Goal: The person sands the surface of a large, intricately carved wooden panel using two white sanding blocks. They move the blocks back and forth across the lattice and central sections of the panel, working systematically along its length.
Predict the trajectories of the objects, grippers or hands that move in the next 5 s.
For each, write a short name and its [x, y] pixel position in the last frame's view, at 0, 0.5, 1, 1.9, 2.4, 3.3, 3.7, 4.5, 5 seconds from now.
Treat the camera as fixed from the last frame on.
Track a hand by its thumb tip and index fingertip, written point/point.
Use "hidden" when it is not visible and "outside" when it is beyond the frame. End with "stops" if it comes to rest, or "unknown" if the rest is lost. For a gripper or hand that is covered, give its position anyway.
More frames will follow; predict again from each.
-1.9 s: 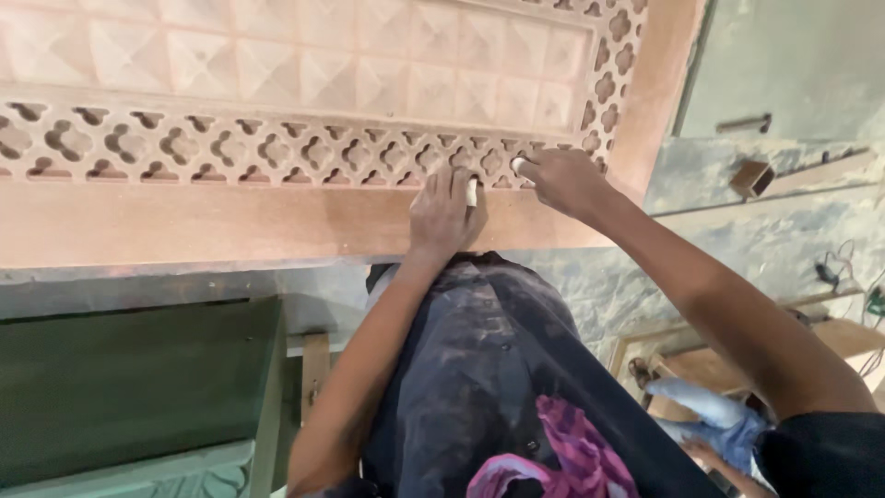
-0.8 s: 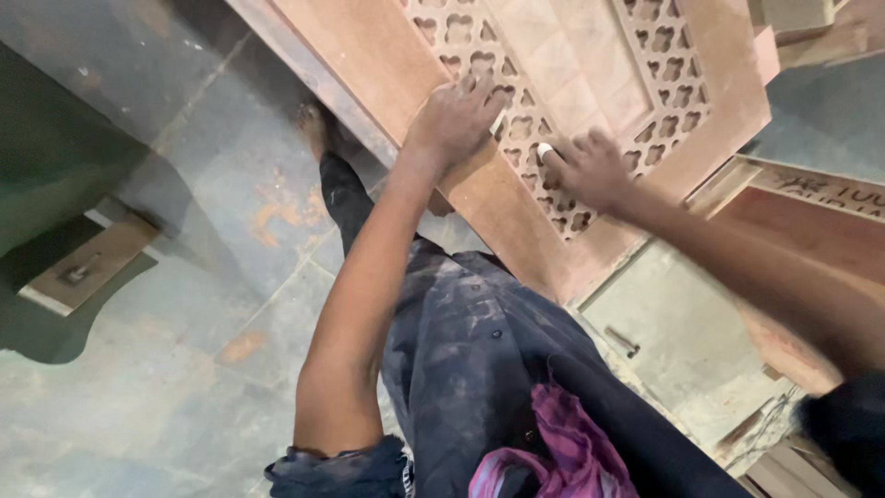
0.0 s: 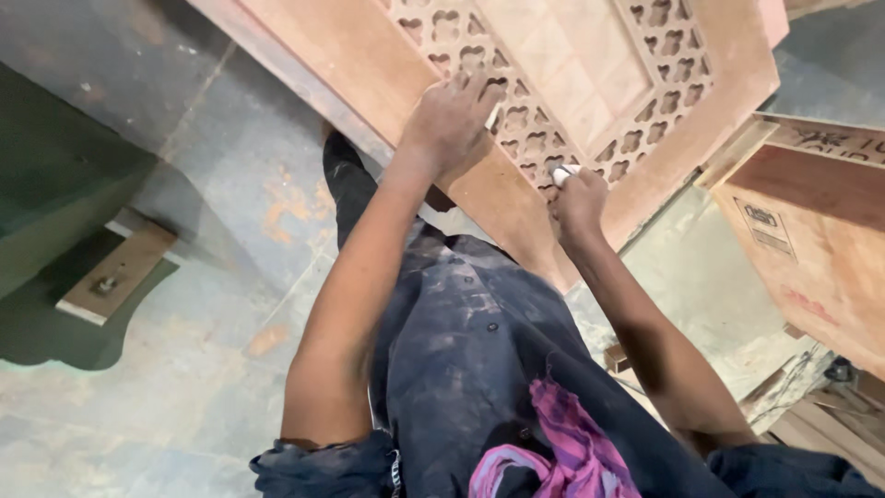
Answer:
small dark gray sandpaper piece: [564, 169] [552, 169] [553, 170] hidden hidden hidden hidden [538, 179] hidden
left hand: [477, 119]/[494, 90] [485, 120]/[493, 90] [488, 127]/[496, 88] [506, 154]/[505, 101] [517, 154]/[519, 106] [503, 132]/[518, 83] [505, 142]/[527, 79] [507, 141]/[526, 86] [498, 135]/[522, 88]
right hand: [568, 178]/[552, 173] [553, 180]/[550, 188] [559, 193]/[554, 180] [561, 186]/[557, 173] [558, 177]/[562, 170] [545, 178]/[541, 173] [554, 186]/[544, 183] [553, 194]/[549, 188] [560, 192]/[551, 173]

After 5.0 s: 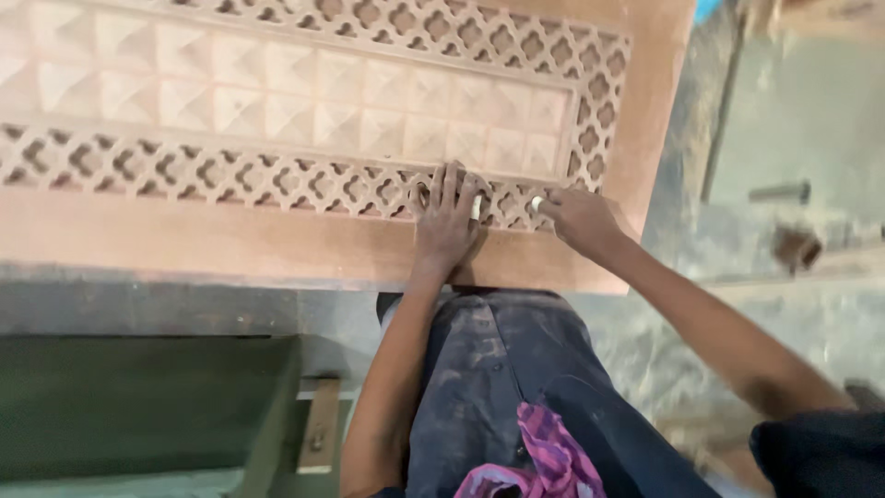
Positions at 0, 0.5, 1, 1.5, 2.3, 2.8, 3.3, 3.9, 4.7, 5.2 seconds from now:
small dark gray sandpaper piece: hidden hidden hidden hidden [610, 150] [567, 183] hidden hidden hidden [526, 195]
left hand: [477, 216]/[469, 178] [524, 224]/[486, 211] [524, 221]/[487, 214] [522, 215]/[492, 207] [586, 231]/[561, 225] [580, 235]/[556, 232] [581, 236]/[543, 238] [578, 234]/[546, 234] [583, 234]/[549, 239] [577, 232]/[547, 238]
right hand: [557, 219]/[539, 210] [537, 215]/[529, 208] [543, 208]/[531, 195] [559, 196]/[530, 190] [619, 146]/[604, 154] [572, 188]/[561, 190] [553, 196]/[556, 201] [578, 200]/[569, 190] [562, 186]/[551, 182] [540, 190]/[541, 186]

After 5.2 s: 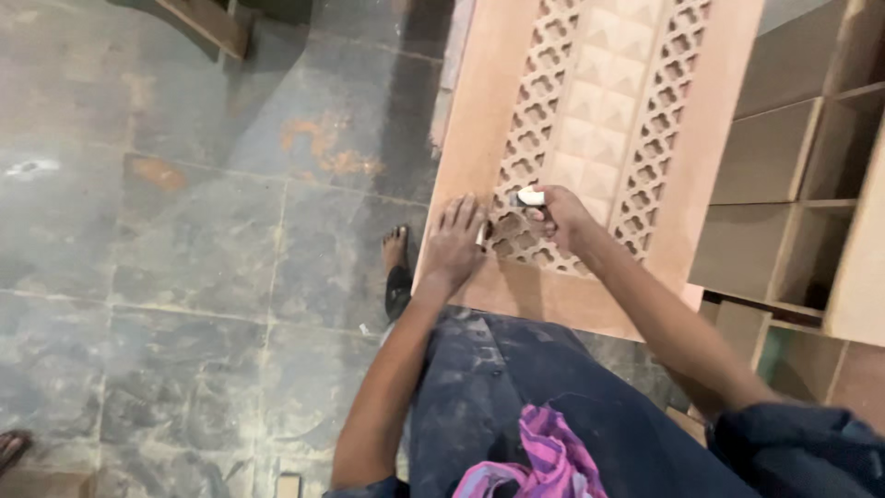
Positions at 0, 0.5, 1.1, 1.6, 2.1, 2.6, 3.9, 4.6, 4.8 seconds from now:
small dark gray sandpaper piece: [516, 199] [538, 205] [507, 191] [499, 210] [500, 211] [507, 209] hidden [532, 222] [516, 229]
left hand: [481, 243]/[483, 209] [522, 218]/[529, 200] [501, 202]/[492, 197] [499, 222]/[500, 218] [489, 212]/[490, 206] [491, 215]/[501, 208] [383, 226]/[369, 203] [511, 228]/[518, 224] [497, 228]/[510, 214]
right hand: [521, 211]/[519, 217] [551, 210]/[538, 203] [518, 203]/[507, 188] [509, 219]/[503, 189] [510, 214]/[516, 196] [514, 214]/[518, 199] [529, 263]/[548, 242] [541, 223]/[543, 208] [510, 230]/[516, 210]

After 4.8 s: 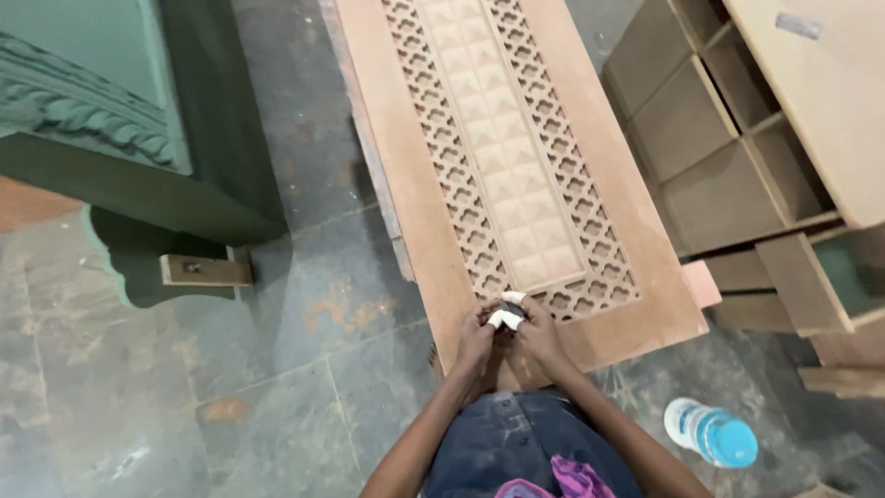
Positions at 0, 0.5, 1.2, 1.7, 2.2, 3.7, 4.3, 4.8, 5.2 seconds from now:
small dark gray sandpaper piece: [512, 310] [517, 304] hidden hidden hidden [479, 331] [494, 311] [494, 320] [505, 318]
left hand: [496, 318]/[500, 300] [456, 288]/[456, 276] [471, 280]/[463, 268] [466, 283]/[461, 268] [473, 293]/[462, 268] [475, 318]/[481, 314] [489, 247]/[509, 234] [495, 263]/[511, 244] [495, 261]/[514, 238]
right hand: [507, 314]/[502, 295] [514, 311]/[518, 287] [488, 310]/[487, 293] [486, 306]/[500, 287] [489, 298]/[499, 290] [466, 331]/[478, 322] [485, 307]/[490, 310] [484, 318]/[486, 319] [484, 308]/[494, 302]

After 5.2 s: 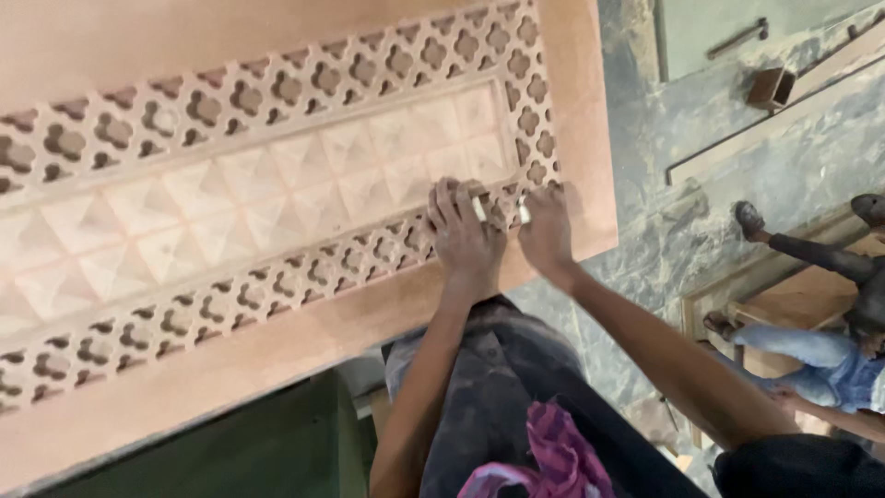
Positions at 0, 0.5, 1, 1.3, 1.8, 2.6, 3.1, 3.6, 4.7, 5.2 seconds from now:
small dark gray sandpaper piece: [536, 188] [546, 175] [545, 187] [543, 184] [538, 179] [544, 172] [548, 167] [545, 171] [537, 175] [542, 166]
right hand: [532, 218]/[524, 205] [548, 203]/[533, 178] [542, 197]/[539, 186] [546, 200]/[538, 180] [550, 189]/[539, 177] [574, 181]/[561, 171] [553, 184]/[539, 170] [565, 172]/[553, 176] [551, 199]/[536, 185] [559, 160]/[547, 160]

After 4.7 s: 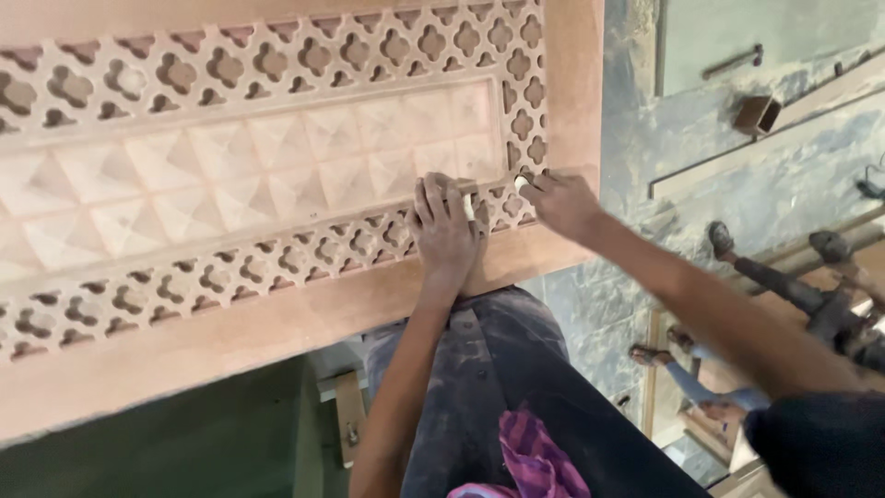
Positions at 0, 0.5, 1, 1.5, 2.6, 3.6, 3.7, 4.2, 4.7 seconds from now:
small dark gray sandpaper piece: [527, 180] [533, 171] [540, 161] [546, 152] hidden hidden hidden [555, 196] [551, 180]
left hand: [472, 213]/[451, 181] [482, 205]/[442, 177] [479, 201]/[440, 179] [512, 211]/[475, 195] [515, 210]/[474, 197] [508, 205]/[470, 197] [510, 204]/[469, 196] [511, 201]/[469, 191] [518, 209]/[472, 195]
right hand: [539, 205]/[525, 189] [551, 167]/[538, 166] [552, 170]/[527, 167] [543, 164]/[541, 167] [563, 212]/[552, 210] [539, 195]/[537, 195] [532, 208]/[533, 204] [553, 196]/[547, 192] [570, 184]/[552, 185]

